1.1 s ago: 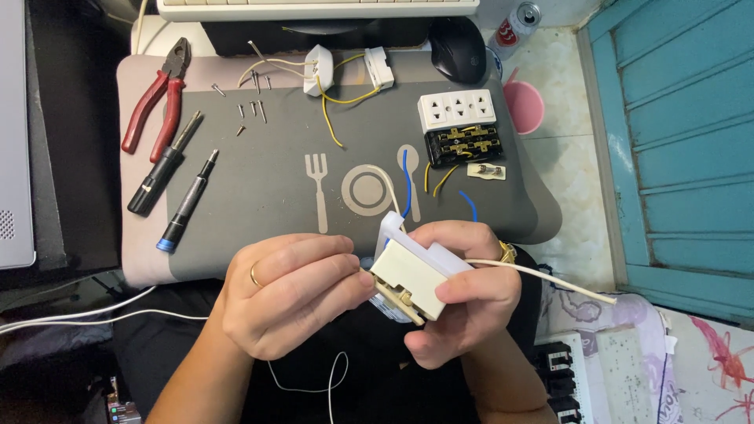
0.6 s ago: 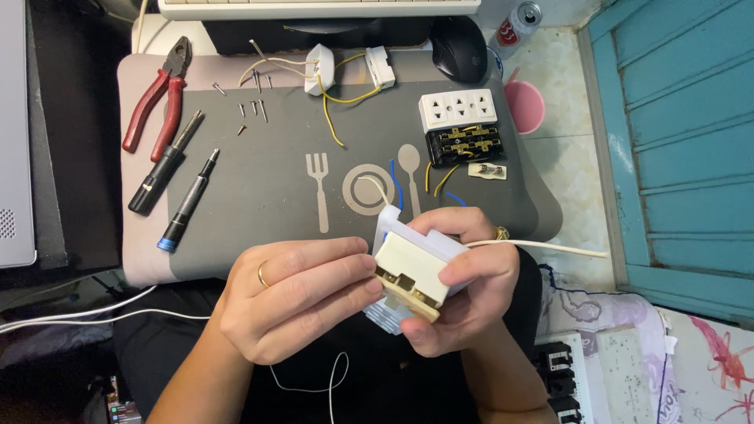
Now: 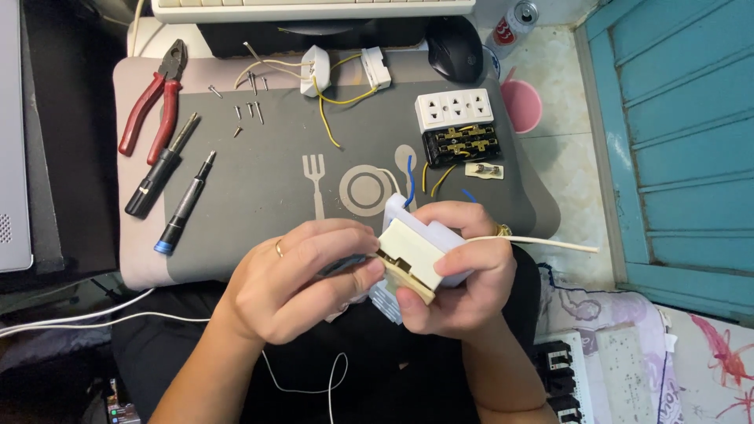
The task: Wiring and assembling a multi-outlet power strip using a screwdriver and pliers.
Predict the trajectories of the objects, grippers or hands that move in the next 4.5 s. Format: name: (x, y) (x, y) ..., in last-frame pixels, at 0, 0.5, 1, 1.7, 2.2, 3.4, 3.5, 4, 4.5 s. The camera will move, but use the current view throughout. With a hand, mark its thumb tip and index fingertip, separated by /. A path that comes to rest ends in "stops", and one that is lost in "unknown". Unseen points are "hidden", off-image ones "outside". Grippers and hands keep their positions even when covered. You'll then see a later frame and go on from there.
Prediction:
white outlet board with switch and fuse box: (406, 263) (406, 269) (390, 274) (386, 276) (387, 277) (536, 291) (596, 316) (618, 382) (582, 328)
left hand: (356, 279)/(371, 259) (367, 279)/(386, 243) (368, 209)/(369, 203) (371, 247)/(371, 209) (372, 233)/(366, 203) (355, 235)/(380, 207) (353, 220)/(371, 203) (373, 225)/(387, 227) (365, 222)/(377, 228)
right hand: (399, 293)/(447, 260) (400, 302)/(443, 286) (408, 203)/(412, 190) (406, 210)/(404, 197) (399, 200)/(404, 197) (523, 351)/(602, 297) (577, 360)/(646, 316) (612, 411)/(645, 371) (613, 377)/(644, 357)

